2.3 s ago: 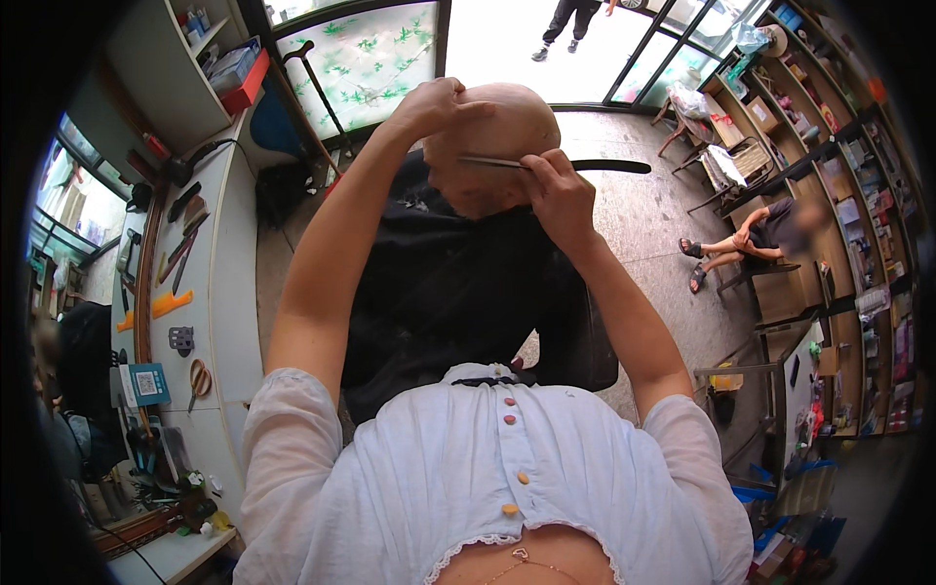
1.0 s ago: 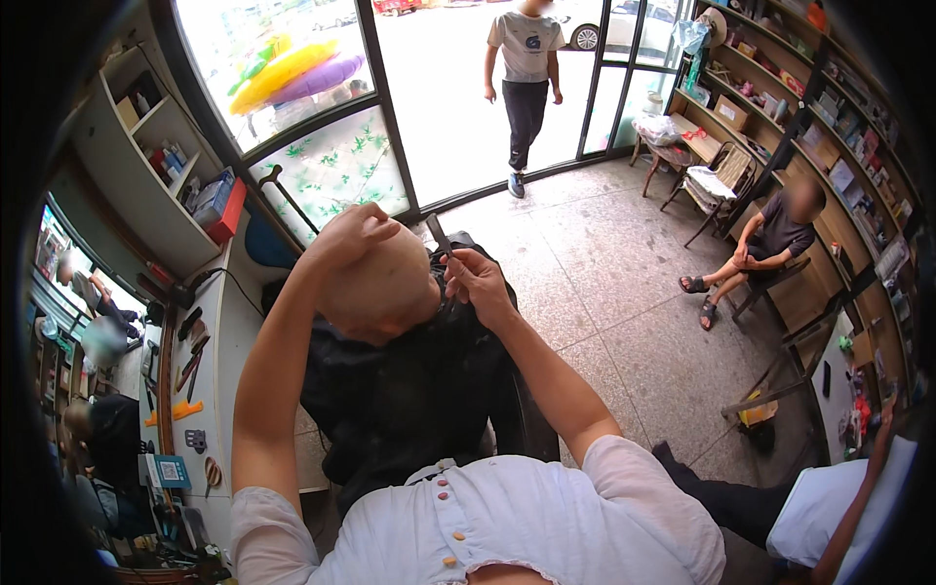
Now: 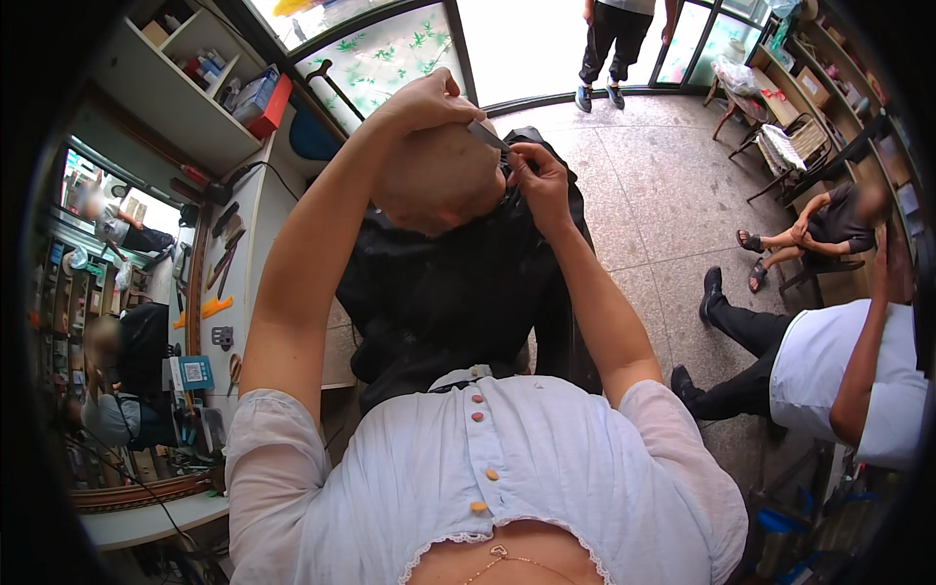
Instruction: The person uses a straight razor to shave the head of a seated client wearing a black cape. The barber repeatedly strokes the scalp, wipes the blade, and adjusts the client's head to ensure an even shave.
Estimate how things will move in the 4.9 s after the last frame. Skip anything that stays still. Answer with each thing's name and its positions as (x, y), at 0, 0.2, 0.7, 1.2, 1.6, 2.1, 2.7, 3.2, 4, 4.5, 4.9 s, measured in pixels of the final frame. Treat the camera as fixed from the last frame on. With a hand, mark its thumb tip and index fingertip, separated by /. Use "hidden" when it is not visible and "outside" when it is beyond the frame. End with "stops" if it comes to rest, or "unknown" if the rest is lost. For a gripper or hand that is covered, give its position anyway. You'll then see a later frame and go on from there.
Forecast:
left hand: (480, 116)/(451, 93) (480, 117)/(451, 93) (479, 118)/(452, 94) (480, 117)/(453, 95) (480, 110)/(452, 88) (464, 116)/(444, 92) (464, 111)/(441, 90) (464, 113)/(440, 92) (464, 118)/(440, 91) (459, 111)/(435, 92) (458, 109)/(433, 92)
right hand: (509, 156)/(508, 150) (507, 157)/(505, 151) (500, 164)/(499, 158) (496, 166)/(498, 160) (500, 160)/(502, 155) (495, 160)/(497, 153) (493, 163)/(493, 157) (485, 165)/(485, 158) (498, 156)/(502, 151) (488, 166)/(490, 160) (487, 165)/(487, 157)

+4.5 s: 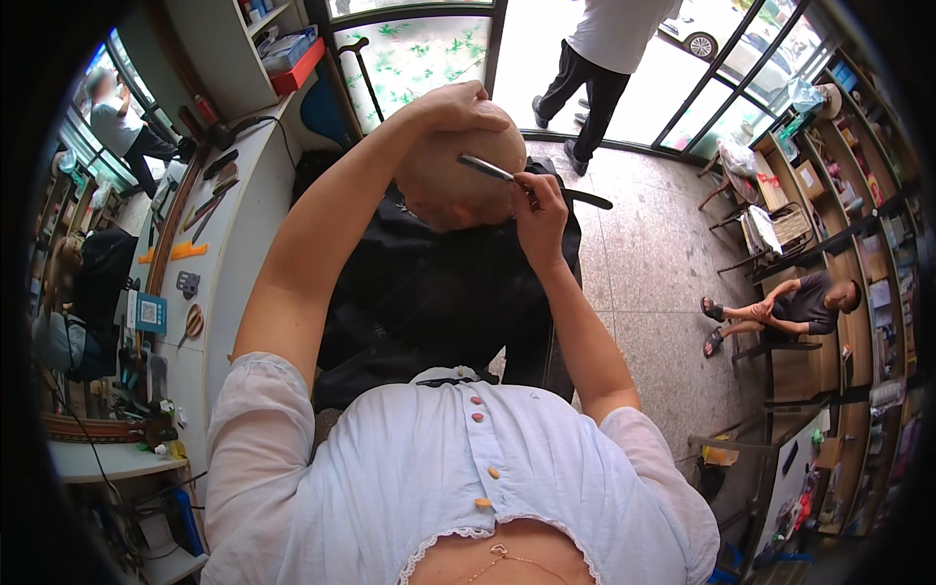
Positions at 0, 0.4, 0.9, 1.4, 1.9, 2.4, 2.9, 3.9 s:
straight razor with black handle: (529, 183) (530, 179) (523, 187) (523, 161) (534, 170) (525, 186) (539, 180) (536, 159)
left hand: (504, 125)/(483, 101) (504, 123)/(481, 100) (505, 121)/(478, 99) (471, 131)/(465, 95) (475, 135)/(462, 97) (483, 134)/(465, 97) (491, 130)/(468, 96) (476, 109)/(464, 83)
right hand: (515, 183)/(518, 178) (515, 182)/(517, 175) (509, 190)/(509, 182) (510, 165)/(517, 158) (512, 175)/(514, 165) (508, 188)/(509, 179) (517, 183)/(520, 175) (525, 162)/(530, 157)

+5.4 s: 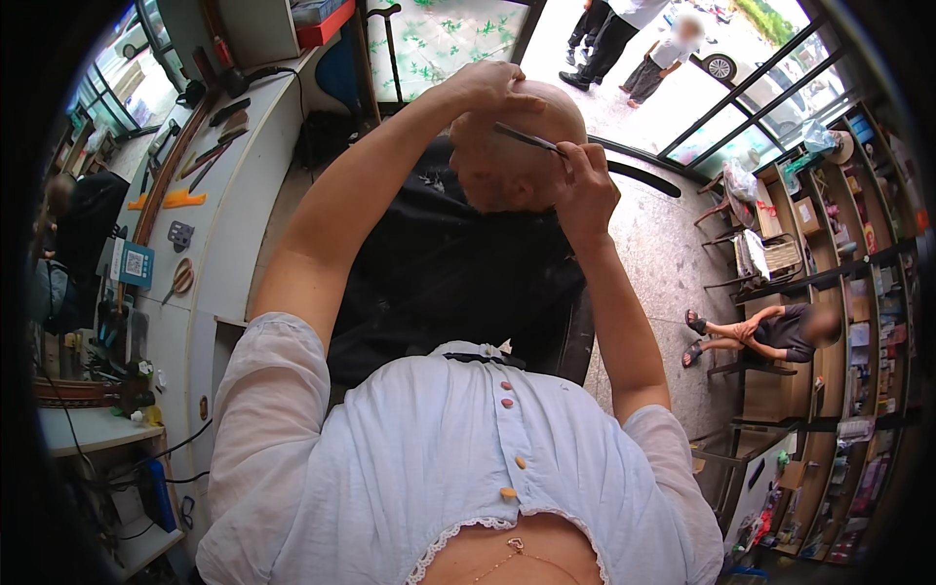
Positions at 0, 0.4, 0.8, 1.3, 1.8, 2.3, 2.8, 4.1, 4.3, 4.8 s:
straight razor with black handle: (576, 154) (572, 165) stops
left hand: (543, 114)/(519, 78) (543, 112)/(519, 78) (524, 134)/(519, 77) (530, 128)/(519, 79) stops
right hand: (553, 159)/(560, 150) (545, 166)/(551, 157) (545, 166)/(551, 155) (542, 170)/(546, 159) (536, 171)/(545, 164) (538, 171)/(545, 164) (539, 173)/(545, 168) (551, 174)/(553, 166) (554, 165)/(559, 158) (543, 171)/(548, 162)

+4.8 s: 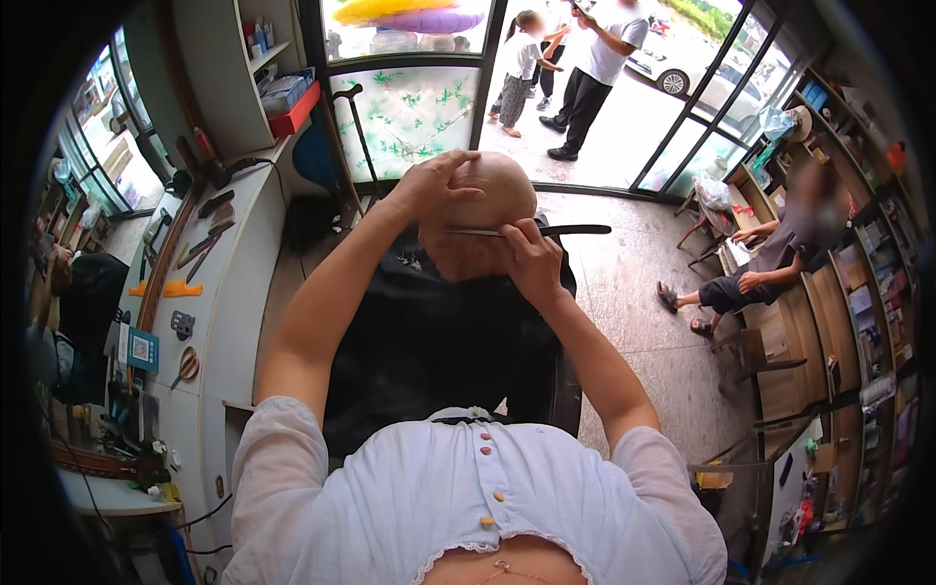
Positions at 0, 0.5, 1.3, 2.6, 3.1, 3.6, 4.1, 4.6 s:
straight razor with black handle: (526, 231) (533, 221) (540, 229) (548, 206) (546, 211) (555, 205) (546, 208) (542, 210)
left hand: (483, 195)/(475, 155) (484, 202)/(475, 156) (490, 193)/(481, 152) (505, 186)/(468, 154) (505, 184)/(469, 154) (505, 172)/(466, 151) (520, 179)/(480, 145) (512, 172)/(478, 145)
right hand: (501, 240)/(504, 231) (517, 225)/(520, 215) (522, 235)/(524, 224) (530, 211)/(533, 204) (529, 213)/(533, 206) (545, 206)/(546, 200) (540, 207)/(536, 204) (532, 208)/(530, 206)

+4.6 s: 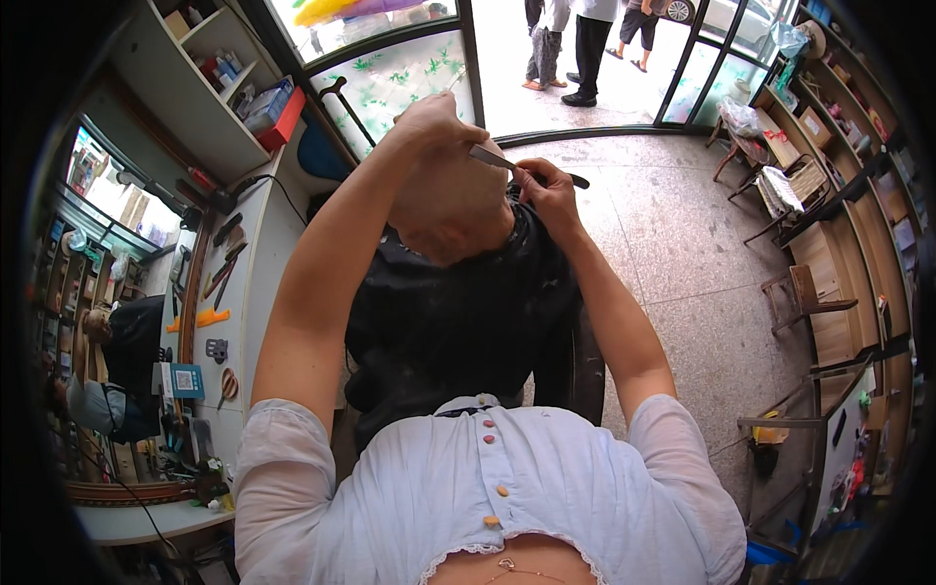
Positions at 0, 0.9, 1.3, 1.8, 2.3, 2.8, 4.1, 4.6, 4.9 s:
straight razor with black handle: (526, 171) (520, 177) (521, 172) (523, 173) (527, 178) (527, 180) (520, 199) (496, 174) (501, 168)
left hand: (484, 137)/(442, 116) (483, 138)/(442, 111) (485, 136)/(440, 112) (483, 140)/(443, 121) (484, 139)/(443, 116) (478, 165)/(450, 120) (478, 156)/(452, 121) (433, 190)/(406, 134) (434, 184)/(406, 135)
right hand: (514, 172)/(513, 169) (506, 181)/(505, 177) (507, 176)/(509, 173) (505, 179)/(509, 172) (508, 182)/(512, 176) (508, 186)/(512, 179) (500, 209)/(501, 200) (481, 186)/(479, 175) (486, 186)/(480, 176)

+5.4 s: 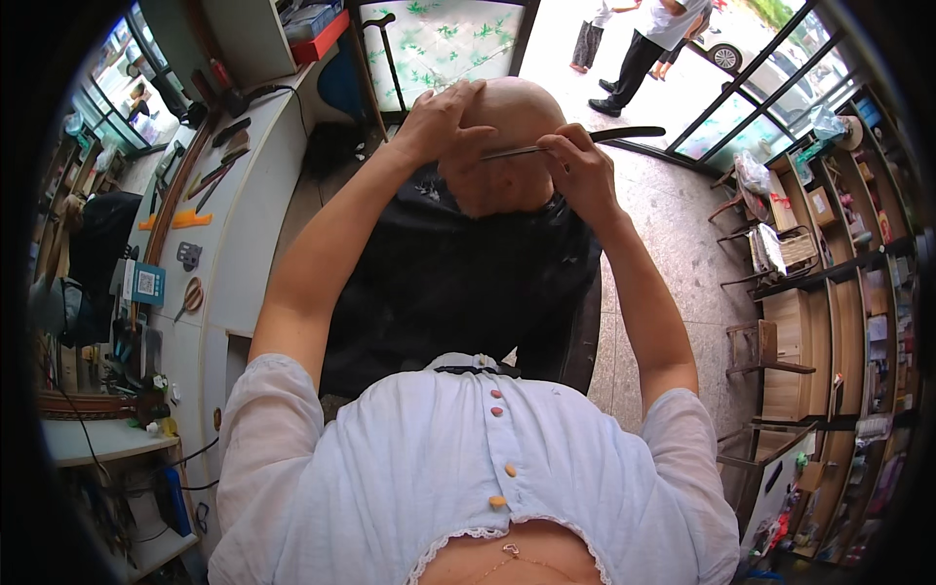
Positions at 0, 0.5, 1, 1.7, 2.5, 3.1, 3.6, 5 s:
straight razor with black handle: (567, 143) (605, 179) (617, 243) (632, 367) (658, 427) (670, 360) (556, 233) (407, 392)
left hand: (493, 132)/(478, 80) (474, 172)/(459, 93) (471, 180)/(452, 92) (469, 152)/(455, 81) (441, 136)/(420, 74) (440, 260)/(423, 262) (458, 142)/(450, 96) (353, 449)/(350, 451)
right hand: (545, 153)/(546, 143) (597, 197)/(595, 197) (617, 255)/(610, 253) (621, 377)/(615, 373) (646, 437)/(643, 431) (662, 374)/(659, 366) (547, 237)/(549, 225) (422, 391)/(422, 388)

